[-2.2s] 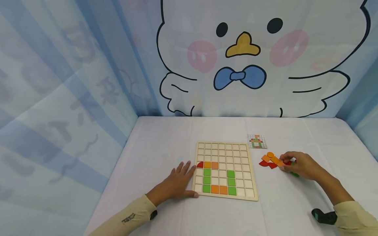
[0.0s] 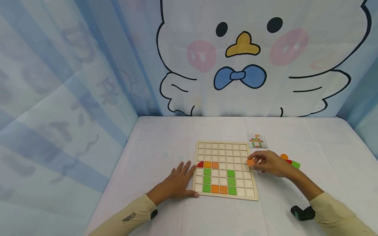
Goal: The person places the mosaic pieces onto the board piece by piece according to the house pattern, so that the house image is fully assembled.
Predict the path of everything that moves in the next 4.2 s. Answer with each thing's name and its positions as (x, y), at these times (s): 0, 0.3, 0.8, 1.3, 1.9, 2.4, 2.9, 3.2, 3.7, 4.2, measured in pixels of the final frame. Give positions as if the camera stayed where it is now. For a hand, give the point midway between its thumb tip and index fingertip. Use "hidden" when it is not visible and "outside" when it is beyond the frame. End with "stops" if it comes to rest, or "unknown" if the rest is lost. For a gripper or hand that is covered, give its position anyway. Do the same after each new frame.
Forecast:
orange square tile: (250, 163) (246, 162) (234, 163) (226, 164) (222, 165) stops
right hand: (250, 163) (246, 163) (234, 163) (227, 164) (223, 165) (223, 166) (223, 166) (223, 166) (236, 160) (262, 154)

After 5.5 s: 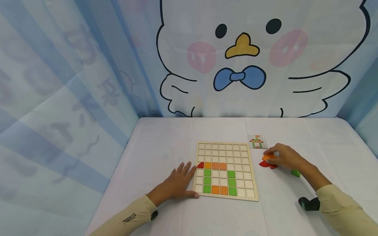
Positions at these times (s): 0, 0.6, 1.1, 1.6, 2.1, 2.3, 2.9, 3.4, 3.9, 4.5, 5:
orange square tile: (266, 158) (265, 157) (265, 157) (261, 155) (251, 157) (249, 157) (237, 164) (232, 165) stops
right hand: (265, 158) (263, 158) (263, 156) (258, 155) (249, 157) (246, 158) (237, 164) (232, 166) stops

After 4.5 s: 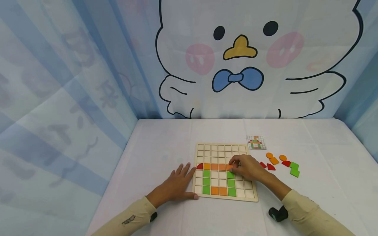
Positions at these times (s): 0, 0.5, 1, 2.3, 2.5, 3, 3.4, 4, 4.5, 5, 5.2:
red quarter-circle tile: (271, 168) (271, 168) (271, 168) (270, 166) (270, 166) (271, 165) (270, 164) (261, 163) (252, 165) (242, 166) (240, 166)
right hand: (230, 167) (230, 167) (230, 167) (268, 165) (268, 165) (268, 167) (266, 165) (259, 164) (250, 165) (242, 166) (239, 166)

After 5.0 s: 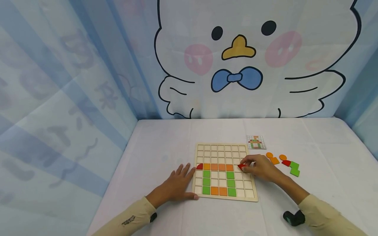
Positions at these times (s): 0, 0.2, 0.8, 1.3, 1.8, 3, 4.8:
right hand: (241, 166) (239, 166) (238, 167) (237, 168) (237, 168) (244, 168) (260, 164)

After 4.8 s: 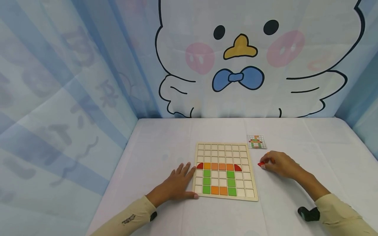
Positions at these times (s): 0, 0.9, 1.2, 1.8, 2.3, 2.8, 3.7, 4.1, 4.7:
red quarter-circle tile: (262, 164) (260, 163) (257, 164) (242, 165) (231, 163) (218, 160) (208, 159) stops
right hand: (261, 164) (256, 164) (253, 165) (242, 166) (232, 162) (219, 160) (209, 159) stops

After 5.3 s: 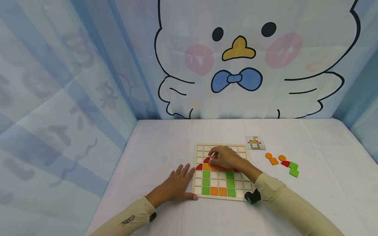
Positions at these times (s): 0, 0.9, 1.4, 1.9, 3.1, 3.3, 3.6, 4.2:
green square tile: (294, 173) (294, 173) (294, 173) (294, 171) (293, 167) (288, 168) (279, 166) (257, 163)
right hand: (210, 159) (251, 161) (282, 168) (292, 170) (287, 168) (283, 169) (275, 168) (256, 164)

